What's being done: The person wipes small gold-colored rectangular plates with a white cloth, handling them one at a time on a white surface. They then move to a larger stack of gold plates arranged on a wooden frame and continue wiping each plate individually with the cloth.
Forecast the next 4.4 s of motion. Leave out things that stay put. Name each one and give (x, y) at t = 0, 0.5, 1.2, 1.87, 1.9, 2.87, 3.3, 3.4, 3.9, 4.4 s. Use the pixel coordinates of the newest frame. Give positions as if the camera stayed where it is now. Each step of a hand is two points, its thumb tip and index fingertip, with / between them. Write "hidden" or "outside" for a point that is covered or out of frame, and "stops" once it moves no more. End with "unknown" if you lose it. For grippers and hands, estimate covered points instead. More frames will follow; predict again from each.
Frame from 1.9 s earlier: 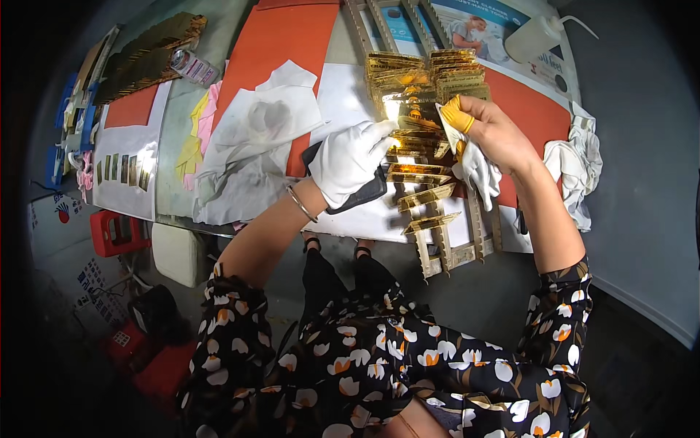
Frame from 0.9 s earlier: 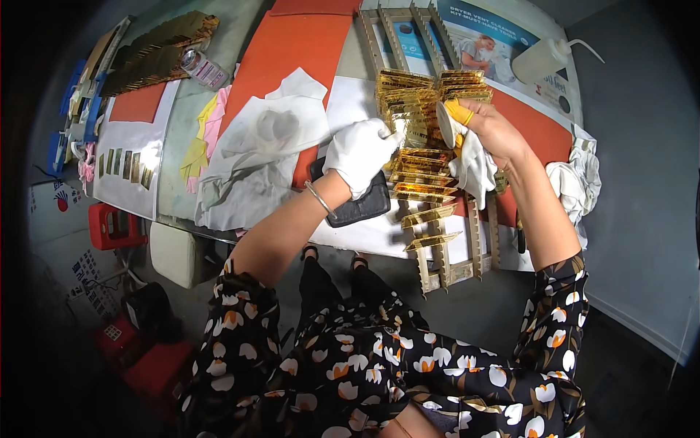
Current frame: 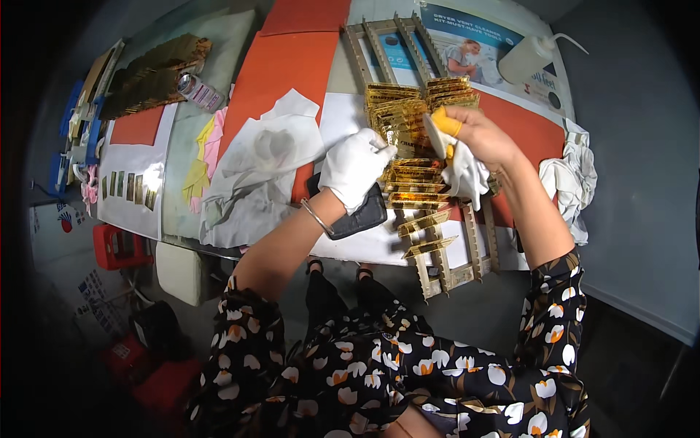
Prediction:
round grey disc tool: (434, 136) (549, 245) (509, 158) (516, 166) (517, 166) (519, 167) (521, 173) (521, 173) (542, 261) (525, 277)
small white wiping cloth: (466, 175) (538, 294) (506, 200) (505, 205) (506, 205) (506, 208) (506, 214) (506, 215) (514, 294) (499, 309)
gold rectangular plate: hidden hidden (487, 189) (487, 189) (487, 189) (479, 194) (470, 192) (470, 192) (492, 220) (480, 221)
left hand: (390, 147)/(379, 148) (469, 178)/(482, 154) (486, 158)/(478, 147) (485, 171)/(487, 162) (483, 172)/(484, 164) (476, 197)/(472, 190) (502, 177)/(495, 166) (503, 177)/(494, 167) (487, 218)/(474, 214) (464, 231)/(457, 226)
right hand: (438, 122)/(428, 126) (569, 236)/(554, 221) (516, 153)/(507, 151) (528, 164)/(519, 157) (529, 164)/(519, 157) (534, 165)/(523, 157) (538, 171)/(524, 163) (538, 171)/(524, 164) (557, 262)/(545, 247) (539, 279)/(528, 265)

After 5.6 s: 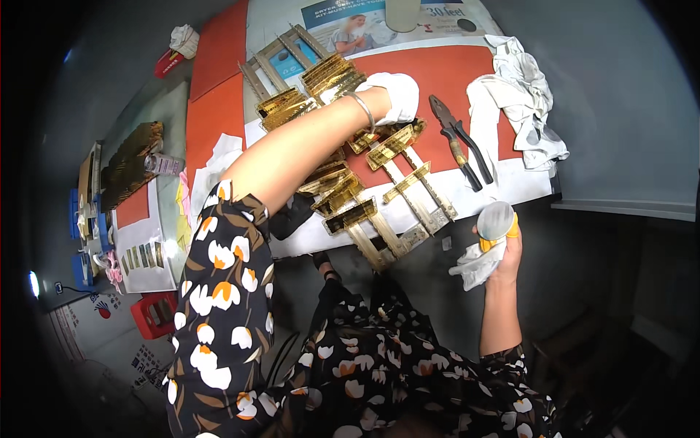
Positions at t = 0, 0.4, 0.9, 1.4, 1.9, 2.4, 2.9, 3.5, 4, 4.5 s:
round grey disc tool: (495, 220) (492, 214) (453, 76) (375, 64) (381, 71) (398, 78) (400, 82) (381, 66) (378, 62) (381, 68)
small white wiping cloth: (478, 264) (476, 260) (472, 134) (408, 100) (414, 108) (426, 118) (428, 119) (412, 107) stops
left hand: (407, 113)/(398, 106) (393, 124)/(376, 123) (314, 95)/(308, 91) (326, 122)/(319, 126) (335, 121)/(329, 125) (338, 128)/(338, 124) (338, 130)/(338, 113) (337, 106)/(327, 107) (319, 96)/(309, 99) (327, 110)/(321, 110)
right hand: (512, 216)/(495, 208) (510, 211)/(493, 203) (467, 67)/(450, 69) (383, 50)/(369, 57) (389, 58)/(374, 61) (408, 64)/(392, 66) (409, 67)/(395, 70) (391, 51)/(376, 56) stops

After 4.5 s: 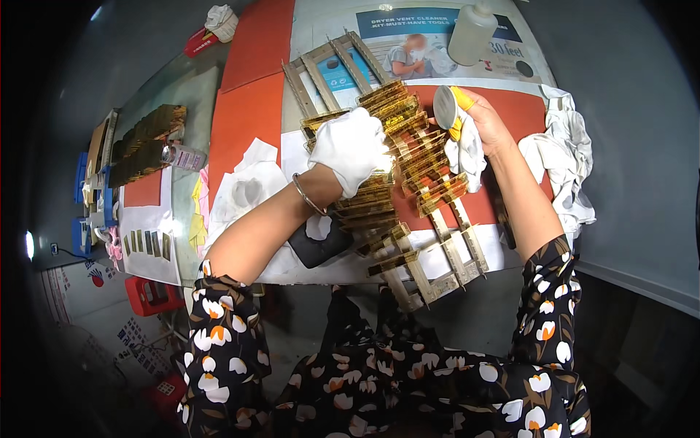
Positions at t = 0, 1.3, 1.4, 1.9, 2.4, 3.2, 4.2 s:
round grey disc tool: (444, 107) (488, 112) (500, 135) (483, 139) (514, 193) (503, 219) (486, 265)
small white wiping cloth: (466, 152) (497, 168) (508, 194) (491, 195) (512, 245) (519, 269) (478, 307)
gold rectangular plate with lettering: hidden hidden hidden hidden hidden (462, 180) (457, 248)
left hand: (384, 145)/(375, 141) (389, 159)/(391, 141) (398, 163)/(402, 147) (414, 149)/(406, 140) (414, 138)/(402, 136) (453, 174)/(439, 180) (452, 238)/(441, 233)
right hand: (454, 92)/(437, 94) (502, 104)/(483, 97) (514, 121)/(493, 113) (499, 127)/(482, 125) (530, 184)/(513, 176) (509, 207)/(502, 198) (496, 257)/(488, 253)

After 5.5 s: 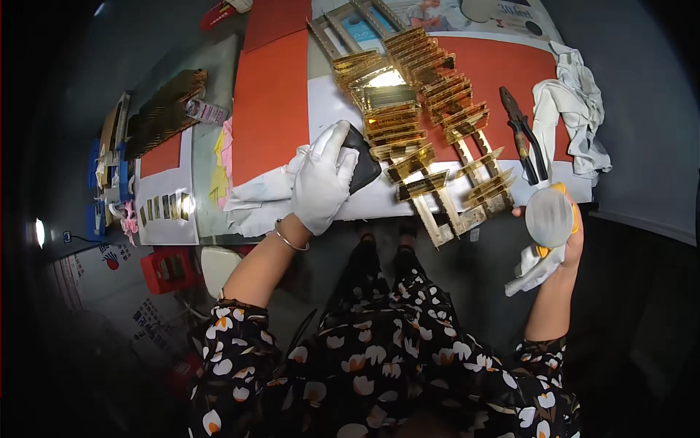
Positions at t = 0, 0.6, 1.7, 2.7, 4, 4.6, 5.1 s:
round grey disc tool: (549, 217) (417, 88) (415, 91) (397, 93) (417, 115) (443, 73) (432, 72)
small white wiping cloth: (536, 268) (453, 126) (459, 115) (446, 120) (459, 127) (474, 109) (468, 109)
large stained white cloth: (268, 199) (302, 185) stops
left hand: (349, 150)/(347, 124) (387, 119)/(374, 131) (382, 112)/(375, 99) (371, 112)/(372, 118) (353, 124)/(355, 103) (387, 83)/(382, 65) (384, 75)/(373, 69)
right hand: (570, 199)/(544, 183) (416, 72)/(411, 73) (409, 76)/(406, 83) (391, 81)/(388, 87) (408, 105)/(414, 108) (442, 59)/(432, 60) (433, 59)/(422, 61)

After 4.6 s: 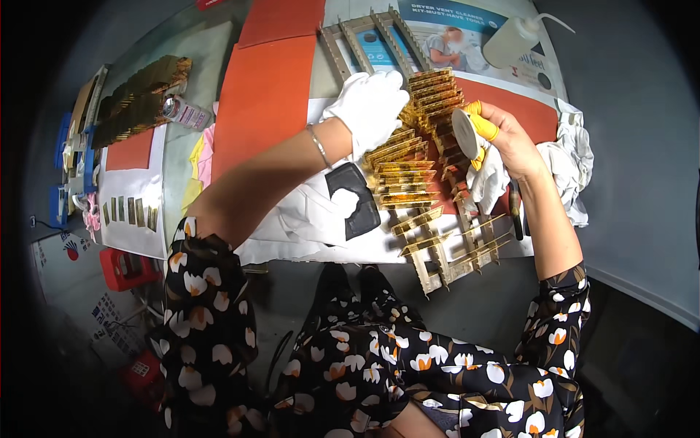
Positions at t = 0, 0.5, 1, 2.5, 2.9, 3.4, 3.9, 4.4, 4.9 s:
round grey disc tool: (465, 134) (454, 129) (461, 131) (495, 179) (506, 199) (526, 208) (538, 209) (546, 222) (548, 235)
small white wiping cloth: (488, 178) (481, 175) (483, 178) (506, 224) (509, 240) (519, 253) (525, 256) (531, 268) (528, 281)
left hand: (398, 122)/(397, 102) (396, 114)/(386, 104) (402, 112)/(393, 95) (403, 113)/(400, 100) (398, 104)/(395, 96) (401, 98)/(394, 89) (397, 93)/(392, 82) (401, 101)/(392, 93) (391, 119)/(379, 114)
right hand: (469, 121)/(456, 115) (460, 117)/(445, 112) (467, 116)/(454, 112) (505, 170)/(493, 163) (516, 189)/(505, 183) (541, 202)/(524, 189) (556, 202)/(540, 194) (561, 221)/(550, 212) (560, 237)/(549, 227)

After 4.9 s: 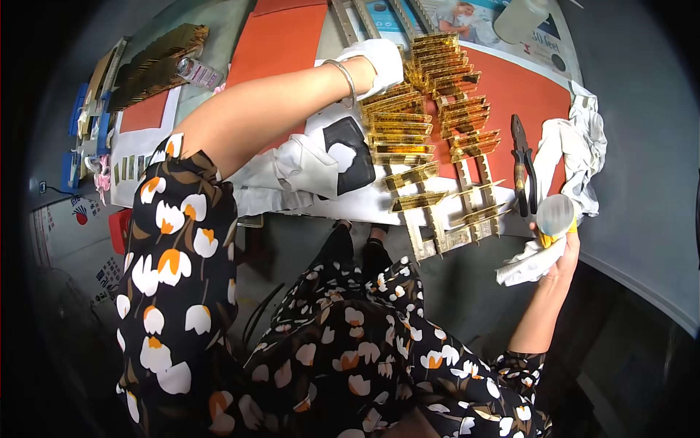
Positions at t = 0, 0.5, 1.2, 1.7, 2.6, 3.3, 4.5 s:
round grey disc tool: (555, 215) (548, 218) (558, 229) (555, 218) (553, 217) (552, 221) (403, 254)
small white wiping cloth: (530, 263) (527, 266) (530, 272) (526, 265) (525, 260) (527, 261) (412, 296)
small bunch of gold plates: (396, 79) (387, 59) (364, 25) (358, 24) (361, 26) (363, 28) (279, 22)
left hand: (393, 80)/(382, 76) (378, 51)/(364, 58) (344, 35)/(341, 36) (337, 24)/(332, 19) (352, 12)/(352, 9) (361, 18)/(352, 15) (219, 196)/(224, 184)
right hand: (568, 218)/(556, 205) (560, 223)/(547, 212) (574, 230)/(563, 220) (571, 220)/(560, 209) (569, 221)/(558, 210) (566, 224)/(556, 215) (415, 242)/(408, 240)

